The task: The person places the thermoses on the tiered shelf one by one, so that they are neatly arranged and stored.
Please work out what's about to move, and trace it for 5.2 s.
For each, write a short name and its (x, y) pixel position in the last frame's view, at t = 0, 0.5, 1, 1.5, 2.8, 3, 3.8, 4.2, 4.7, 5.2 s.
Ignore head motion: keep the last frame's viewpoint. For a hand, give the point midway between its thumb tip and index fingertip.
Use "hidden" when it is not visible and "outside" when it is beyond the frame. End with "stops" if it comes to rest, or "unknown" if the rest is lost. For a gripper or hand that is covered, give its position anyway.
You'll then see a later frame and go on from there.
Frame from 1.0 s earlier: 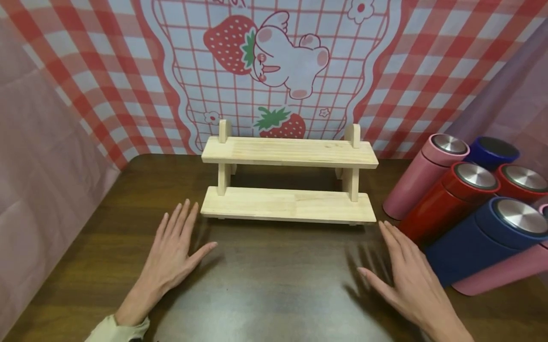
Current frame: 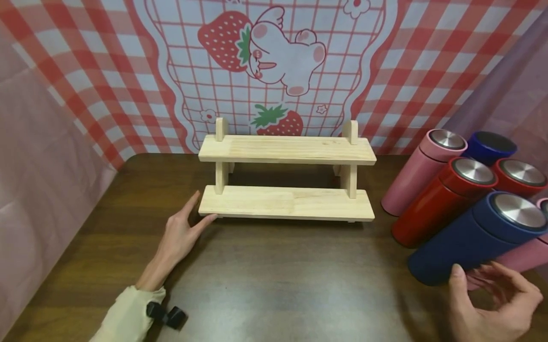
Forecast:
navy blue thermos with steel top: (477, 237) (477, 237) (477, 237) (475, 236) (465, 229) (460, 220) (433, 189) (412, 184) (390, 173) (370, 165)
right hand: (480, 261) (478, 255) (466, 250) (461, 246) (453, 242) (447, 236) (421, 208) (402, 203) (383, 193) (365, 184)

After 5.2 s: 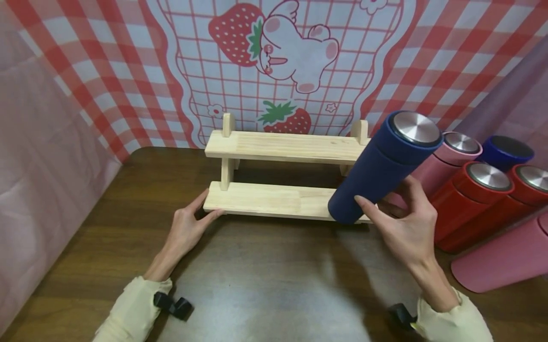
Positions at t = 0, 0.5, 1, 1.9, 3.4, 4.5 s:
navy blue thermos with steel top: (382, 167) (367, 158) (349, 152) (329, 142) (289, 120) (273, 102)
right hand: (376, 186) (360, 177) (346, 169) (327, 158) (290, 138) (275, 120)

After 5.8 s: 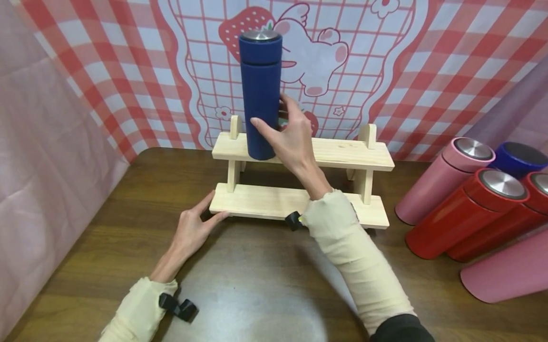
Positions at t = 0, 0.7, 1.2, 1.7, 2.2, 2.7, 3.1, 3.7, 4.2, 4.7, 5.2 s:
right hand: (270, 108) (268, 103) (280, 116) (308, 136) (330, 155) (358, 172) (372, 182) (397, 208) (416, 223) (439, 234) (460, 238)

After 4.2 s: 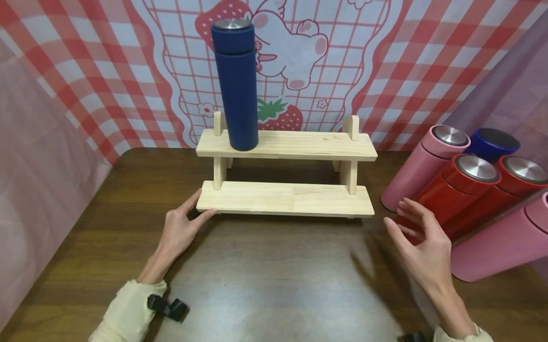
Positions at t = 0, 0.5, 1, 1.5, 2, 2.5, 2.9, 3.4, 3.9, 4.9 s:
right hand: (398, 211) (420, 220) (439, 224) (445, 219) (441, 213) (436, 210) (434, 209) (435, 209) (433, 210) (436, 205)

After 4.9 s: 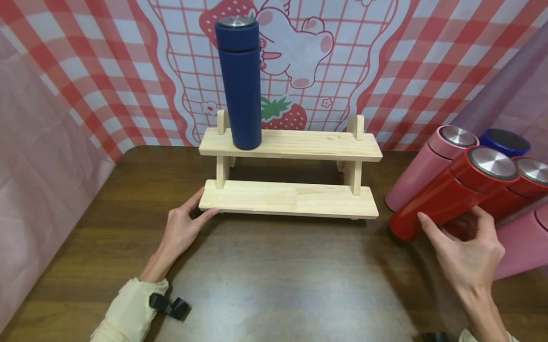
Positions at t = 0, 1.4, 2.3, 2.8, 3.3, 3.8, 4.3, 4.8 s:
red thermos with steel top: (450, 194) (432, 179) (401, 168) (382, 160) (364, 152) (354, 144) (343, 136) (334, 126)
right hand: (442, 207) (422, 195) (395, 184) (377, 175) (362, 168) (352, 160) (341, 153) (333, 143)

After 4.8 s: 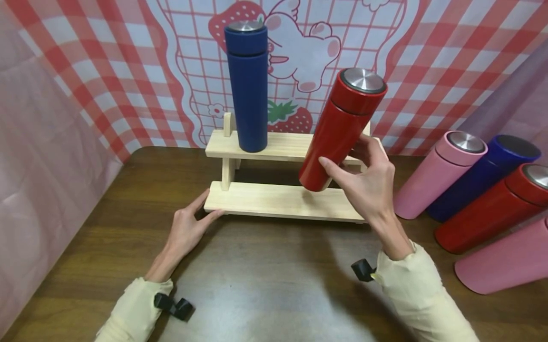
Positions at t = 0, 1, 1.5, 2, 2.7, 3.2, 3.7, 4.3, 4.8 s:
red thermos with steel top: (341, 129) (331, 111) (327, 103) (325, 94) (316, 91) stops
right hand: (339, 146) (330, 128) (327, 119) (325, 110) (320, 106) (317, 103) (324, 112) (342, 139) (368, 157)

